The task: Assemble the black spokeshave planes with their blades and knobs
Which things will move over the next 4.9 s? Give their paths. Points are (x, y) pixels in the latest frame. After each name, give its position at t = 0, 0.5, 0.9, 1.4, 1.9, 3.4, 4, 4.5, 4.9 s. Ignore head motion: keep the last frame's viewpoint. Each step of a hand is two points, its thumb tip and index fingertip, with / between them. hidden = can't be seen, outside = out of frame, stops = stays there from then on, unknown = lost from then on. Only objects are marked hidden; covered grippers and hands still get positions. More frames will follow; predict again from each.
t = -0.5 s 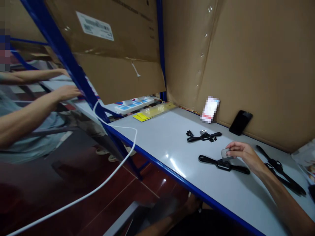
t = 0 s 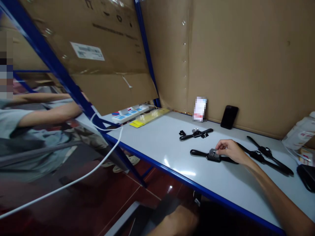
slotted steel blade: (213, 154) (213, 155) (215, 153) (213, 151) (212, 146) (210, 148) stops
black blade cap: (182, 133) (182, 133) (182, 133) (182, 133) (182, 133) (182, 133) (182, 133) (181, 132) (200, 131)
left hand: (207, 221)/(208, 209) (199, 154)/(204, 151) (202, 150)/(205, 150) (203, 153)/(206, 152) (200, 151)/(205, 153) (199, 152)/(204, 153) (201, 156)/(203, 154) (202, 157)/(205, 155) (202, 155)/(202, 154)
right hand: (213, 149)/(213, 146) (211, 150)/(211, 147) (214, 150)/(214, 149) (217, 154)/(219, 155) (217, 149)/(216, 152) (215, 152)/(216, 156) (218, 139)/(219, 141) (180, 133)/(180, 130) (201, 130)/(204, 132)

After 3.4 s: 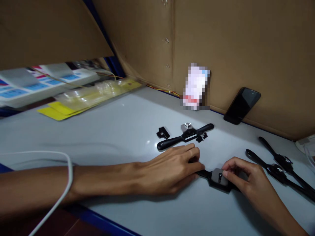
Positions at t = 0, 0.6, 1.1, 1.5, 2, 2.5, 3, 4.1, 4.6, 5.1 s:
black blade cap: (163, 133) (163, 133) (165, 130) (204, 141) (221, 175) (219, 181) stops
silver screw knob: (188, 125) (188, 125) (188, 125) (188, 125) (188, 125) (188, 125) (188, 125) (223, 176) (219, 171) (223, 174)
left hand: (196, 173)/(204, 172) (200, 179)/(201, 171) (199, 179)/(204, 172) (201, 178)/(201, 172) (196, 177)/(203, 172) (198, 178)/(202, 173) (200, 177)/(200, 173) (198, 172)/(206, 170) (198, 173)/(206, 173) (200, 179)/(206, 176)
right hand: (223, 171)/(222, 176) (230, 153)/(228, 152) (163, 131)/(162, 124) (203, 138)/(206, 135) (225, 175)/(229, 180) (231, 163)/(234, 167) (204, 127)/(205, 130) (224, 173)/(224, 180) (222, 171)/(217, 176) (223, 170)/(228, 182)

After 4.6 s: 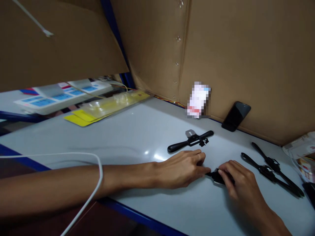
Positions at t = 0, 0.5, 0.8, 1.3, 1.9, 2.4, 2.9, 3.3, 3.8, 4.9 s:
black spokeshave body: (218, 177) (218, 181) (221, 182) (221, 183) (222, 182) (220, 184) (223, 185) (220, 183) (220, 178) (217, 182)
silver screw knob: (219, 171) (222, 174) (223, 176) (222, 175) (223, 173) (220, 174) (221, 178) stops
left hand: (202, 173)/(208, 173) (203, 178)/(208, 176) (203, 179)/(207, 177) (203, 180)/(211, 176) (202, 179)/(212, 174) (201, 177)/(211, 175) (202, 179)/(210, 176) (204, 181)/(201, 184) (206, 178)/(211, 180) (206, 181)/(207, 178)
right hand: (222, 170)/(218, 176) (223, 170)/(227, 180) (225, 168)/(229, 178) (223, 171)/(231, 185) (222, 169)/(227, 181) (221, 170)/(222, 182) (233, 160)/(231, 175) (241, 180)/(231, 170) unknown

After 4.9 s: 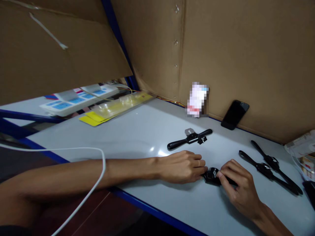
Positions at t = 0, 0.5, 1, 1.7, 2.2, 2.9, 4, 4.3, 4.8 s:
black spokeshave body: (213, 178) (211, 177) (213, 177) (212, 176) (234, 163) (246, 162) stops
black spokeshave body: (192, 138) (192, 138) (192, 138) (192, 138) (193, 140) (206, 165) stops
slotted steel blade: (190, 132) (190, 132) (190, 132) (190, 132) (190, 132) (190, 132) (206, 158) (205, 157) (206, 161)
black blade cap: (213, 175) (213, 175) (212, 175) (211, 174) (234, 161) (247, 160) stops
black blade cap: (202, 140) (202, 140) (202, 140) (202, 140) (202, 140) (221, 174) (217, 173) stops
silver screw knob: (215, 172) (213, 171) (213, 171) hidden hidden (248, 158) stops
silver screw knob: (203, 139) (203, 139) (203, 139) (203, 139) (203, 139) hidden (219, 171) stops
left hand: (202, 176)/(204, 174) (203, 176)/(207, 172) (203, 174)/(208, 170) (204, 176)/(208, 171) (196, 144)/(201, 136) (202, 153)/(205, 141) (204, 157)/(207, 156) (204, 155)/(205, 153) (203, 163)/(209, 155)
right hand: (220, 172)/(219, 182) (218, 175)/(214, 182) (218, 177)/(212, 169) (214, 177)/(212, 172) (235, 160)/(233, 160) (222, 171)/(219, 174) (221, 174)/(218, 173) stops

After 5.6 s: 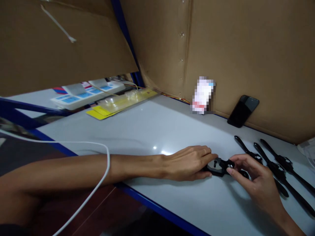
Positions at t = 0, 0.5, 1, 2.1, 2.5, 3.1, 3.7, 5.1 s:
black spokeshave body: (216, 168) (218, 175) (215, 174) (217, 175) (216, 175) (219, 177) stops
black blade cap: (228, 165) (219, 171) (216, 172) (215, 171) (214, 171) (217, 174) stops
silver screw knob: (230, 166) (223, 173) (219, 172) (218, 167) (217, 167) (218, 170) (219, 169) (218, 173)
left hand: (209, 175)/(216, 160) (212, 186)/(219, 164) (211, 188)/(217, 167) (212, 183)/(212, 169) (216, 188)/(212, 170) (216, 189)/(214, 171) (216, 187)/(216, 170) (218, 187)/(215, 172)
right hand: (229, 167)/(231, 164) (224, 175)/(223, 170) (222, 174)/(219, 171) (221, 167)/(218, 172) (221, 168)/(217, 173) (216, 169)/(217, 173) (226, 166)/(227, 180) (221, 172)/(223, 182)

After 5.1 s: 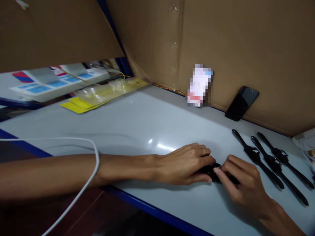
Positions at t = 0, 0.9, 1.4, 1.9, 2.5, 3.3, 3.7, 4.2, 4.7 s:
left hand: (215, 183)/(213, 167) (214, 183)/(213, 166) (213, 183)/(213, 167) (214, 183)/(213, 167) (210, 177)/(202, 169) (212, 176)/(202, 171) (211, 176)/(201, 170) (213, 178)/(209, 167) (210, 179)/(203, 168)
right hand: (219, 168)/(220, 178) (225, 171)/(219, 173) (222, 173)/(217, 176) (222, 169)/(217, 173) (229, 175)/(223, 172) (228, 179)/(220, 168) (227, 180)/(220, 165) (228, 180)/(219, 167) (224, 171)/(221, 168)

